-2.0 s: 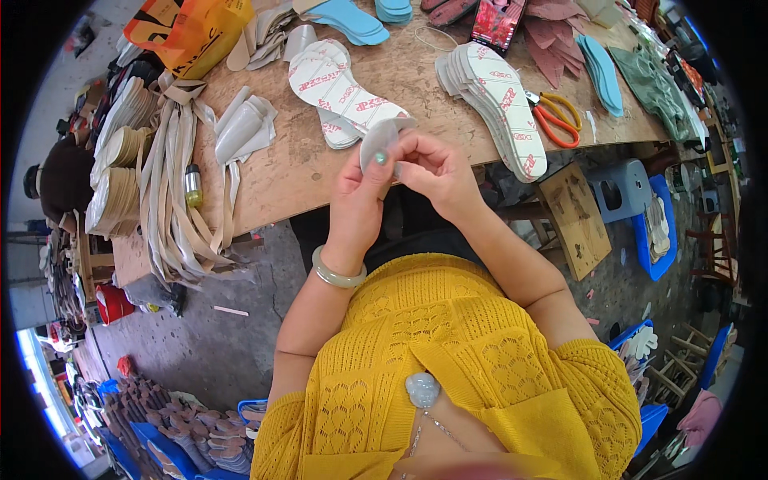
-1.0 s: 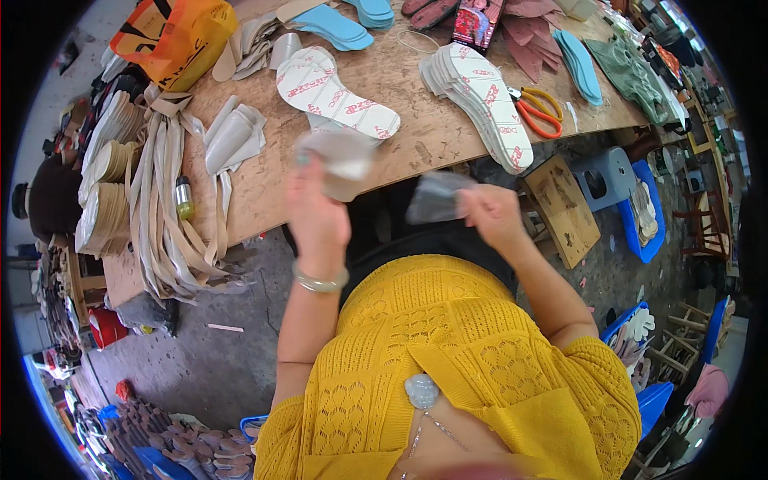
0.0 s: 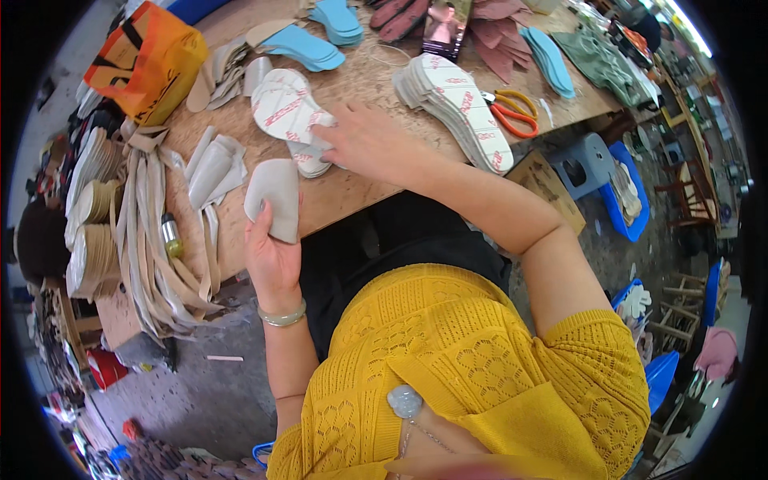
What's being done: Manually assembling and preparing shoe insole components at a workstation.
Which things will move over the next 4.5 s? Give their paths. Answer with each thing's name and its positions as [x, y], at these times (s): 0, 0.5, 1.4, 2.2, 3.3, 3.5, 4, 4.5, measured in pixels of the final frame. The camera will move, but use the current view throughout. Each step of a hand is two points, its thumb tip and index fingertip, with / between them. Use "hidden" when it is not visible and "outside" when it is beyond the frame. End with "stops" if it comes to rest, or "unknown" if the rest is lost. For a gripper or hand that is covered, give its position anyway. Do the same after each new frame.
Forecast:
white printed insole with blue back: [310, 122] [308, 122] [332, 85] [402, 173] [390, 179] [382, 179] [380, 178] [377, 184]
grey fabric toe piece: [275, 197] [292, 198] [311, 173] [327, 152] [331, 160] [322, 161] [325, 165] [327, 166]
left hand: [262, 204]/[266, 179] [269, 204]/[281, 181] [277, 175]/[294, 154] [303, 145]/[324, 113] [309, 146]/[348, 100] [289, 150]/[348, 103] [281, 149]/[338, 107] [335, 150]/[331, 120]
right hand: [333, 157]/[322, 129] [334, 151]/[318, 122] [351, 111]/[322, 95] [418, 220]/[413, 170] [409, 230]/[406, 185] [407, 226]/[401, 186] stops

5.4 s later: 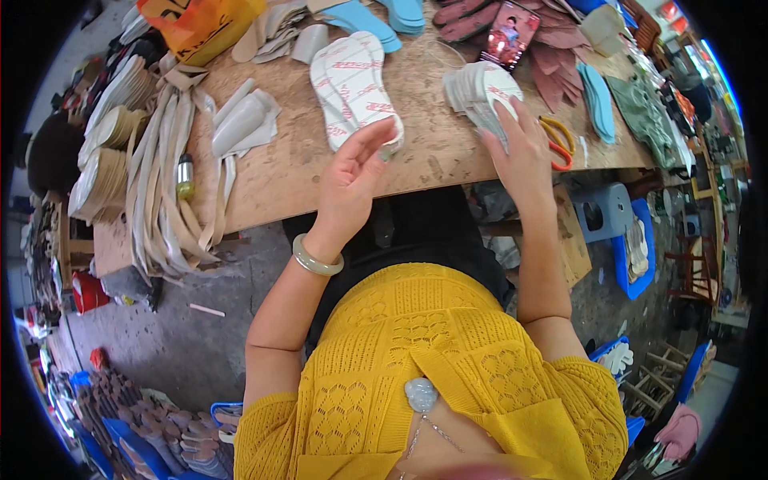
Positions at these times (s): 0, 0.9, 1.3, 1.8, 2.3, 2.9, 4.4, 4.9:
white printed insole with blue back: [364, 94] [352, 84] [352, 83] [361, 84] [369, 93] stops
grey fabric toe piece: hidden hidden hidden hidden hidden [257, 114] [289, 128] [293, 167]
grey and beige fabric toe piece: hidden [238, 96] [241, 96] [242, 91] [245, 93] [205, 79] [222, 99] [278, 138]
left hand: [392, 160]/[390, 118] [235, 131]/[220, 125] [224, 103]/[214, 120] [224, 100]/[213, 103] [239, 101]/[227, 108] [193, 85]/[188, 88] [209, 104]/[224, 103] [272, 136]/[285, 123]
right hand: [488, 132]/[500, 102] [367, 116]/[365, 108] [358, 122]/[364, 114] [354, 125]/[361, 107] [259, 158]/[252, 135] [253, 170]/[250, 145] [285, 140]/[291, 116] [303, 166]/[304, 149]

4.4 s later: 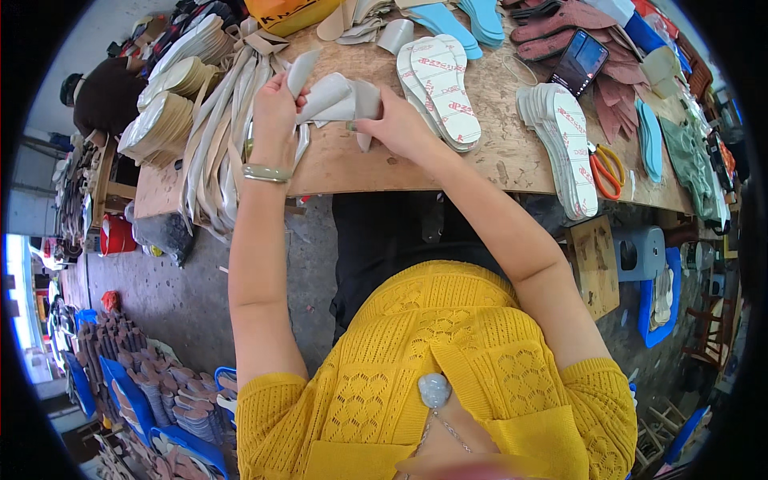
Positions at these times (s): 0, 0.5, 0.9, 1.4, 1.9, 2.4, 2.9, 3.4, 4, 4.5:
white printed insole with blue back: [446, 92] [446, 92] [446, 92] [446, 92] [443, 92] [442, 90] [447, 69] [502, 139] [509, 161] [500, 176]
grey fabric toe piece: [366, 110] [377, 142] [373, 223] [402, 169] [402, 142] [404, 139] [452, 136] [427, 125] [450, 124] [449, 125]
grey and beige fabric toe piece: [301, 71] [357, 116] [343, 109] stops
left hand: [289, 72]/[304, 75] [357, 111]/[369, 103] [417, 159]/[428, 142] [362, 147]/[419, 134] [381, 133]/[400, 123] [385, 133]/[398, 118] [445, 128]/[455, 121] [403, 114]/[420, 107] [448, 127]/[455, 100] [445, 133]/[451, 94]
right hand: [361, 121]/[369, 99] [384, 144]/[391, 127] [376, 224]/[370, 217] [407, 157]/[412, 141] [446, 112]/[449, 96] [456, 140]/[443, 117] [476, 86]/[459, 73] [543, 210]/[539, 195] [501, 211]/[520, 159] [478, 233]/[495, 181]

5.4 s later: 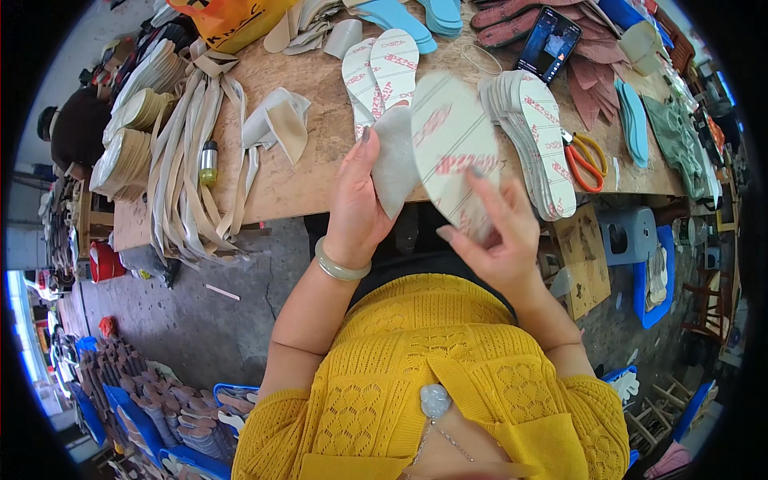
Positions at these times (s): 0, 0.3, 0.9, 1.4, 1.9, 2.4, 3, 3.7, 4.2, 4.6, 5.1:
white printed insole with blue back: [466, 170] [441, 196] [439, 202] [434, 196] [434, 194] [443, 190] [549, 108] [547, 143] stops
grey and beige fabric toe piece: [287, 128] [287, 128] [287, 128] [287, 128] [287, 128] [287, 128] [289, 129] [292, 129] [344, 146] [380, 134] [346, 149]
left hand: [366, 128]/[405, 111] [367, 129]/[414, 107] [366, 133]/[417, 108] [359, 135]/[413, 113] [386, 143]/[422, 118] [416, 156]/[407, 113] [504, 121]/[494, 68] [274, 126]/[265, 125] [342, 139]/[355, 134] [344, 125]/[386, 111] [339, 152]/[354, 113]
right hand: [451, 228]/[468, 174] [441, 250]/[447, 205] [440, 256]/[446, 212] [438, 253]/[442, 205] [439, 251]/[441, 204] [454, 243]/[452, 202] [537, 145]/[553, 113] [339, 129]/[333, 90] [365, 155]/[345, 121] [391, 125]/[377, 108] [362, 163]/[359, 124]

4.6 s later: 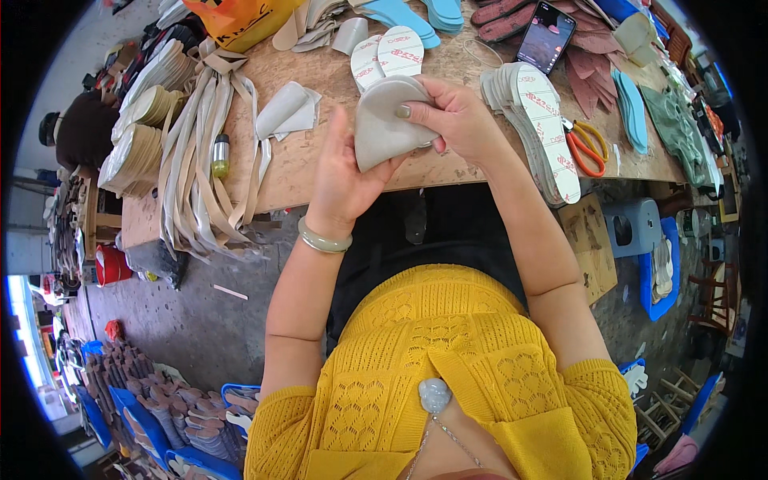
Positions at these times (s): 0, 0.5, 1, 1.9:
white printed insole with blue back: [401, 62] [401, 62] [401, 62] [467, 81]
grey and beige fabric toe piece: [392, 121] [364, 131] [317, 141] [414, 122]
left hand: [359, 111]/[397, 100] [356, 134]/[368, 100] [302, 146]/[309, 126] [404, 120]/[419, 96]
right hand: [402, 111]/[388, 97] [379, 142]/[374, 107] [372, 142]/[374, 131] [490, 90]/[451, 54]

